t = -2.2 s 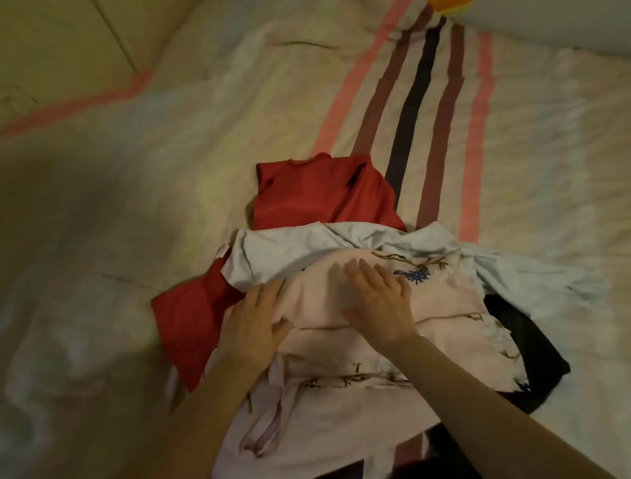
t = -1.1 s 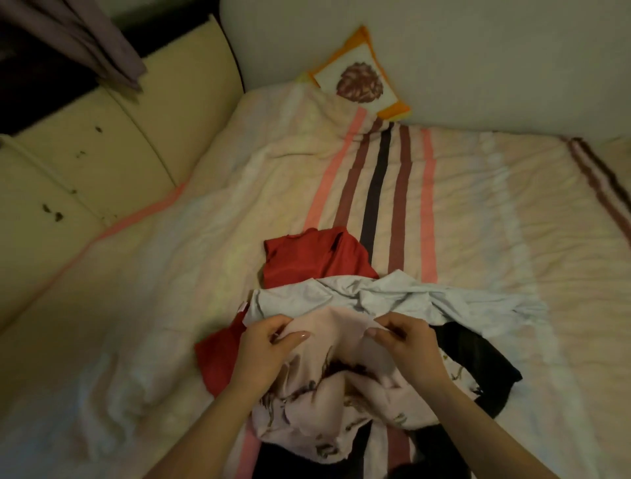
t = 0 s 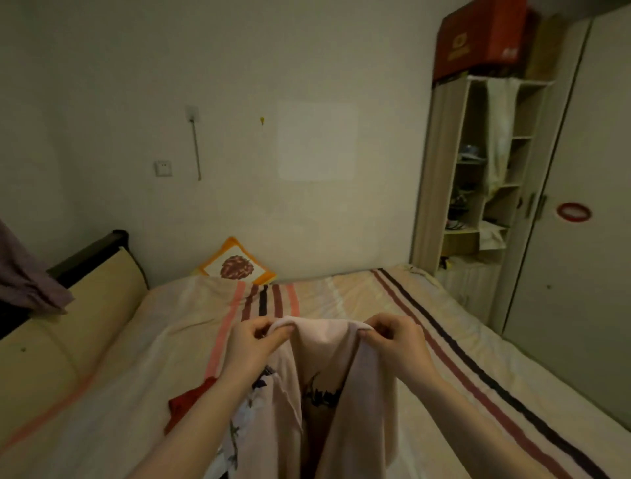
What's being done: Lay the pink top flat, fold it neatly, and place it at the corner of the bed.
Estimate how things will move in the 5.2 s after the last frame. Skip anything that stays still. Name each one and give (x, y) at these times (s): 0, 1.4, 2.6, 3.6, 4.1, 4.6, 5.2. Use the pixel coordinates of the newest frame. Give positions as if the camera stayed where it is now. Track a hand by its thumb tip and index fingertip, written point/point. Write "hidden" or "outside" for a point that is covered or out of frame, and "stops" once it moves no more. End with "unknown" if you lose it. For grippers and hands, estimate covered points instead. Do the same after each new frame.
pink floral top: (320, 400) outside outside outside outside (546, 225) (472, 220)
left hand: (291, 327)/(294, 327) outside outside outside (607, 219)/(608, 220) (516, 210)/(517, 213) (450, 212)/(450, 213)
right hand: (359, 331)/(357, 335) outside outside outside (619, 220)/(616, 220) (526, 210)/(528, 211) (448, 211)/(451, 210)

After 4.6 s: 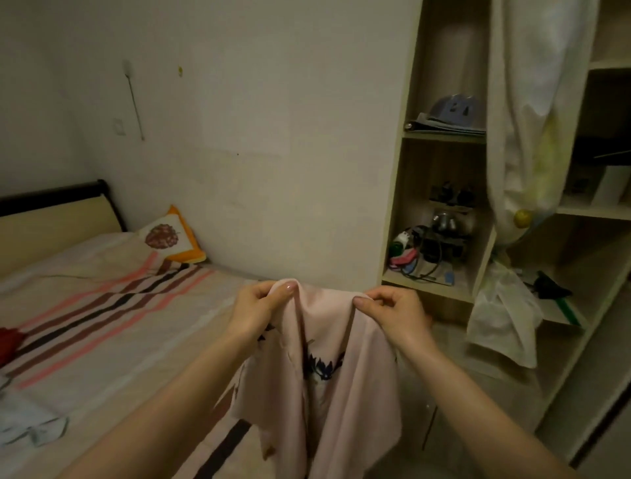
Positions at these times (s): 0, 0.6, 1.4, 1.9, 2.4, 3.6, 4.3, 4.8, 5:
pink floral top: (320, 380) (265, 279) (238, 316) (235, 360) (234, 379) (238, 376) (248, 384) (254, 390) (255, 394)
left hand: (292, 283)/(297, 293) (228, 237)/(233, 239) (204, 307)/(206, 324) (206, 361)/(209, 376) (215, 390)/(213, 390) (226, 388)/(226, 393) (233, 397)/(228, 397) (218, 384)/(210, 384) (219, 390)/(207, 389)
right hand: (353, 298)/(354, 300) (269, 235)/(272, 234) (236, 291)/(236, 290) (234, 340)/(235, 338) (242, 368)/(242, 365) (248, 362)/(248, 359) (259, 373)/(255, 369) (238, 362)/(233, 357) (238, 363)/(232, 356)

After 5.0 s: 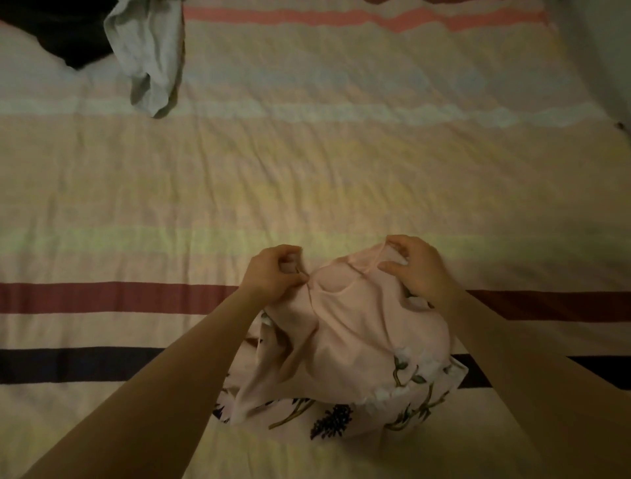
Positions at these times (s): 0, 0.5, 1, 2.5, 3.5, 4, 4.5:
pink floral top: (343, 351) (337, 342) (342, 349) (360, 374) hidden hidden hidden
left hand: (306, 276)/(300, 247) (266, 252)/(262, 254) (309, 244)/(296, 257) (198, 224)/(178, 222) unknown
right hand: (379, 263)/(386, 237) (426, 224)/(428, 227) (421, 247)/(440, 261) (525, 217)/(530, 216) unknown

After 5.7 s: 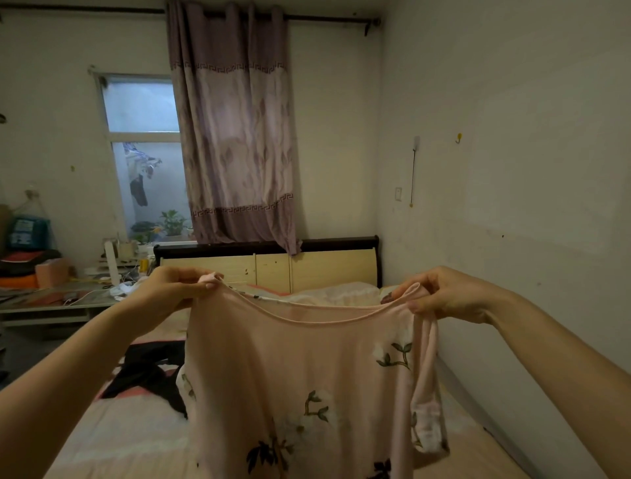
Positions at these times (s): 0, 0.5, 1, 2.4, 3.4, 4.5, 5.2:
pink floral top: (311, 390) (314, 397) (313, 399) (299, 405) (272, 360) (114, 355) (253, 424)
left hand: (214, 286)/(225, 278) (219, 299)/(228, 297) (219, 302)/(222, 304) (215, 285)/(220, 286) (171, 189)/(178, 194) (75, 203)/(77, 209) (241, 285)/(241, 290)
right hand: (407, 311)/(393, 302) (397, 319)/(394, 309) (398, 311)/(395, 307) (381, 287)/(387, 285) (382, 197)/(391, 190) (151, 252)/(166, 251) (286, 346)/(299, 350)

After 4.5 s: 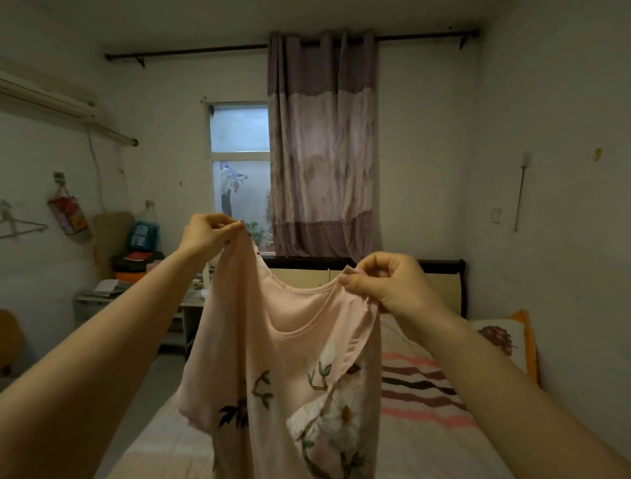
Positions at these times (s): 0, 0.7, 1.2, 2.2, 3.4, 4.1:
pink floral top: (286, 380) outside outside outside outside outside
left hand: (243, 221)/(242, 227) (376, 312)/(378, 318) (493, 404)/(496, 409) outside outside outside
right hand: (336, 279)/(350, 278) (457, 396)/(475, 405) outside outside outside outside

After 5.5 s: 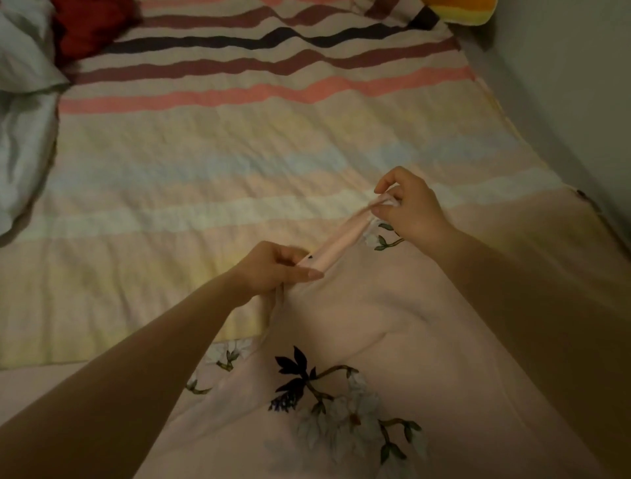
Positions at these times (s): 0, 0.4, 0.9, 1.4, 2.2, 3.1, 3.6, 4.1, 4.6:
pink floral top: (345, 380) (345, 349) (342, 333) (343, 337) (338, 428) (365, 465) outside outside outside
left hand: (320, 277)/(318, 274) (299, 233)/(292, 240) (296, 229)/(291, 215) (302, 227)/(298, 219) (478, 454)/(479, 395) outside outside outside outside
right hand: (371, 205)/(377, 194) (372, 196)/(374, 180) (379, 195)/(378, 177) (376, 194)/(380, 181) (548, 463)/(554, 410) outside outside outside outside

